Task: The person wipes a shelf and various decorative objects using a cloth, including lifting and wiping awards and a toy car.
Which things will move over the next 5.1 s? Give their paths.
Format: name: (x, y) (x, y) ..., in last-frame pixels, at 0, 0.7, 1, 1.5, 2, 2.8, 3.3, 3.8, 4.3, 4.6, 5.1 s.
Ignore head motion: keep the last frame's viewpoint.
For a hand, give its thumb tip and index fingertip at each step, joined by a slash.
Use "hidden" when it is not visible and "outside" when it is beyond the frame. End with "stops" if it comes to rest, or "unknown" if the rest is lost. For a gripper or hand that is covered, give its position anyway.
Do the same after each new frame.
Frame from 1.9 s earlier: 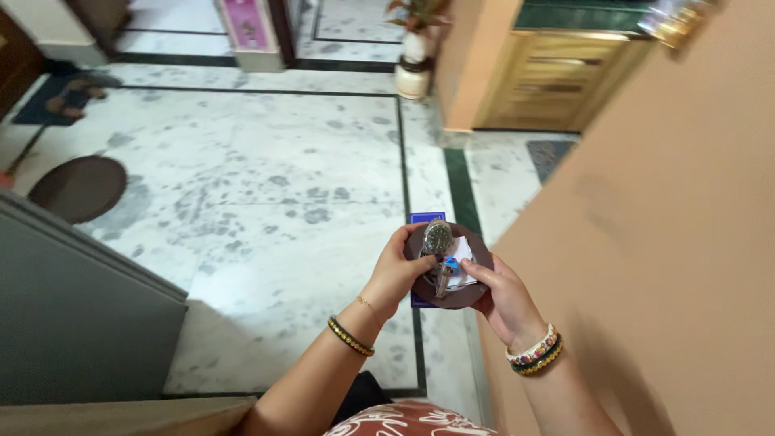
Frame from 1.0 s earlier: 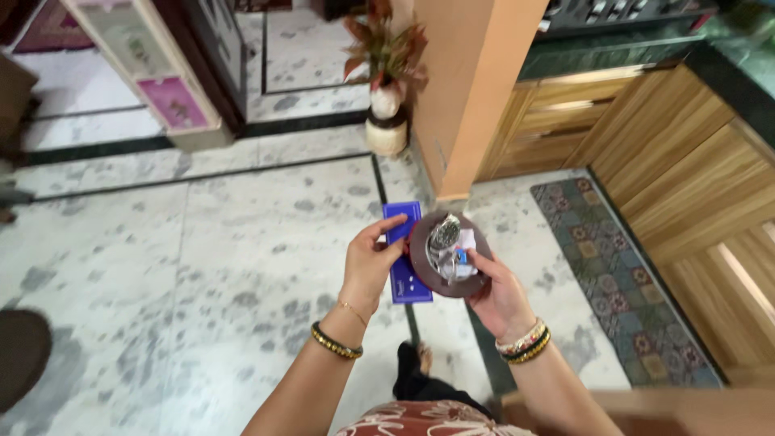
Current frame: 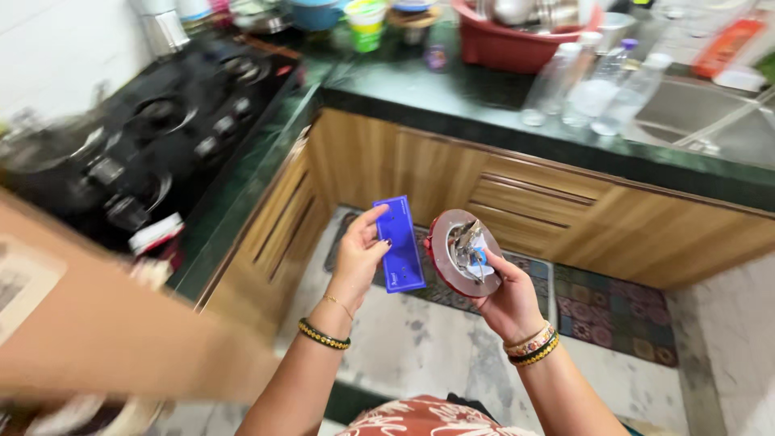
blue rectangular plastic lid: (398, 245) (579, 147) (640, 141) (658, 126) (671, 109) hidden hidden hidden hidden hidden hidden
round brown container of trinkets: (465, 253) (668, 154) (721, 158) (765, 128) (772, 150) outside outside hidden hidden hidden hidden
left hand: (389, 243)/(388, 206) (566, 149)/(563, 142) (625, 149)/(628, 147) (640, 137)/(641, 139) (722, 157)/(727, 164) outside outside unknown
right hand: (489, 251)/(468, 238) (692, 155)/(680, 146) (742, 170)/(735, 162) (771, 155)/(772, 151) (763, 196)/(770, 195) outside outside unknown

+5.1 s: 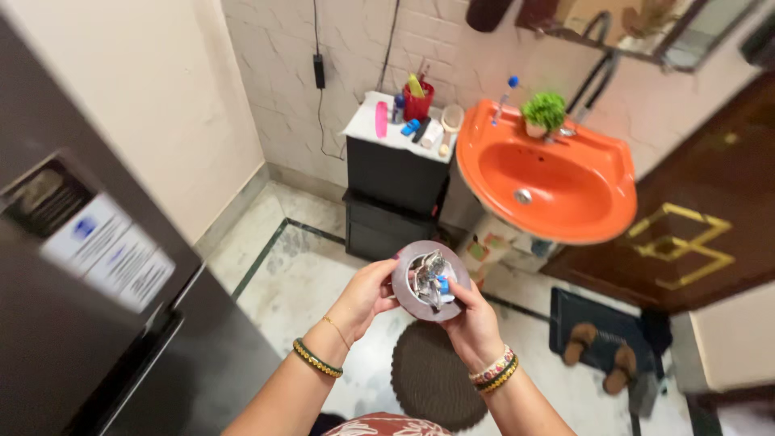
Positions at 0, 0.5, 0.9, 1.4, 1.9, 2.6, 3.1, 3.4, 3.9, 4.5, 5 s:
round brown container of trinkets: (430, 280) (384, 101) (371, 94) (376, 102) (374, 90) (394, 74) hidden hidden hidden hidden hidden
left hand: (394, 261)/(409, 265) (364, 121)/(375, 124) (357, 117)/(364, 121) (364, 124)/(370, 130) (362, 113)/(362, 111) (488, 130)/(486, 130) (720, 427)/outside outside unknown
right hand: (454, 279)/(443, 263) (401, 120)/(397, 119) (383, 113)/(383, 115) (388, 119)/(397, 126) (392, 121)/(400, 119) (488, 164)/(490, 165) outside outside unknown

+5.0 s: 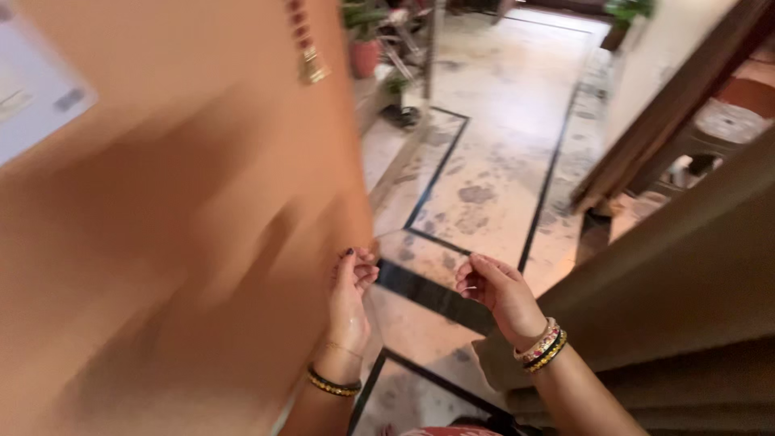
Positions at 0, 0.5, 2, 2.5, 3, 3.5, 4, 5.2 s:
left hand: (348, 255)/(359, 255) (523, 79)/(532, 84) outside outside outside outside outside unknown
right hand: (478, 256)/(467, 274) (635, 104)/(621, 109) outside outside outside outside unknown

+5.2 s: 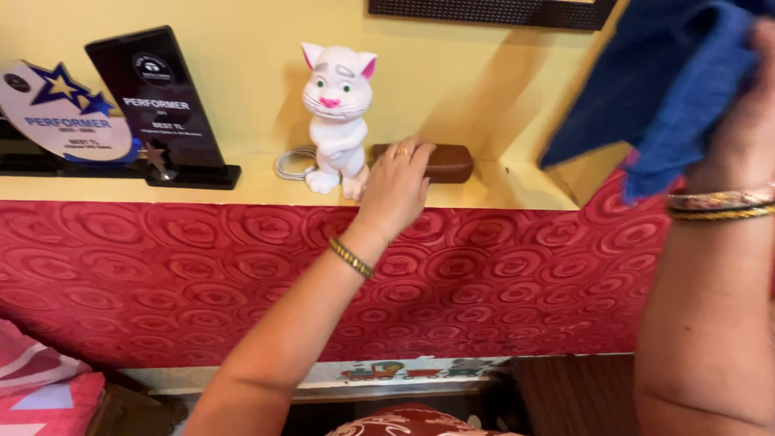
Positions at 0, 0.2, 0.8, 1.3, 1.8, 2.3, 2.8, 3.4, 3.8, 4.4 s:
blue cloth: (660, 91) (691, 121) (526, 187) (448, 193) (531, 192) (536, 205) (495, 203) (502, 211) (498, 189) (496, 189)
brown leather glasses case: (426, 162) (440, 165) (467, 108) (464, 95) (486, 83) (516, 89) (591, 128) (602, 115) (600, 119) (620, 111)
left hand: (428, 177)/(433, 144) (439, 181)/(430, 144) (441, 136)/(426, 124) (424, 138)/(411, 125) (449, 132)/(436, 118) (485, 117)/(487, 102) (561, 133)/(571, 103) (570, 133)/(574, 100) (574, 153)/(568, 102) (567, 169)/(563, 79)
right hand: (730, 58)/(728, 63) outside/(757, 80) (501, 172)/(535, 146) (407, 193)/(412, 171) (515, 184)/(516, 160) (523, 194)/(552, 187) (459, 201)/(479, 178) (487, 175)/(507, 164) (468, 179)/(478, 164) (462, 181)/(481, 158)

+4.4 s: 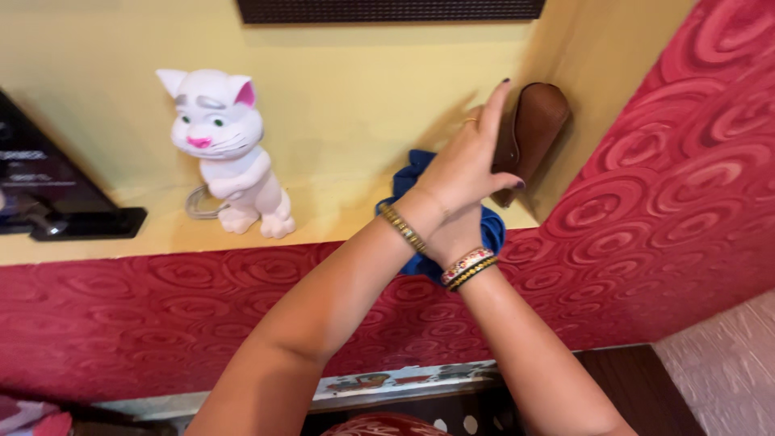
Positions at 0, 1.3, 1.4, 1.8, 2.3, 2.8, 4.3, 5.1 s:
blue cloth: (436, 218) (432, 221) (432, 221) (432, 221) (385, 214) (376, 210) (319, 221) (335, 215)
white toy cat: (230, 151) (495, 94) (493, 93) (501, 111) (518, 132) (515, 133) (498, 150) (498, 150)
coiled white cable: (206, 202) (206, 202) (206, 202) (206, 202) (206, 202) (206, 202) (236, 192) (447, 159)
left hand: (520, 188)/(504, 83) (532, 114)/(440, 53) (533, 111)/(441, 57) (531, 133)/(455, 76) (536, 154)/(484, 88) (528, 169)/(447, 88) (251, 179)/(262, 158) (445, 139)/(462, 129)
right hand: (403, 205)/(425, 176) (559, 125)/(518, 112) (546, 123)/(519, 112) (499, 205)/(503, 203) (360, 226)/(373, 184) (360, 222)/(397, 164) (288, 227)/(309, 179) (306, 231)/(315, 186)

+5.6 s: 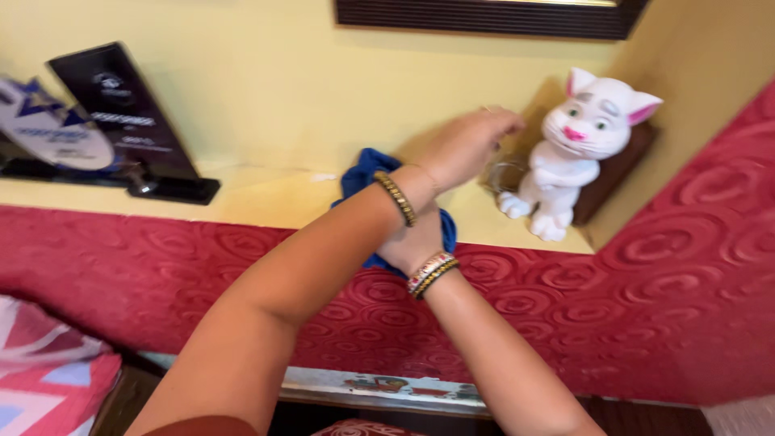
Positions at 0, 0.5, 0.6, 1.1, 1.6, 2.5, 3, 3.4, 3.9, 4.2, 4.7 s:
blue cloth: (387, 208) (381, 214) (382, 215) (373, 214) (262, 204) (361, 205) (278, 212) (254, 208) (297, 226) (303, 217) (310, 220)
small white paper scrap: (322, 177) (333, 179) (330, 174) (312, 139) (177, 198) (158, 202) (133, 229) (180, 196) (440, 173) (496, 157) hidden
left hand: (495, 138)/(517, 129) (330, 178)/(328, 174) (329, 169)/(328, 168) (298, 134)/(306, 123) (158, 196)/(162, 183) (136, 200)/(141, 187) (108, 228)/(114, 214) (158, 193)/(161, 179) (441, 162)/(447, 155) (497, 143)/(502, 141) (488, 159)/(496, 158)
right hand: (359, 216)/(377, 192) (355, 214)/(380, 172) (356, 214)/(381, 172) (349, 218)/(370, 173) (235, 210)/(248, 162) (384, 158)/(379, 163) (256, 222)/(250, 176) (222, 214)/(232, 178) (286, 249)/(286, 212) (295, 247)/(289, 211) (300, 255)/(292, 214)

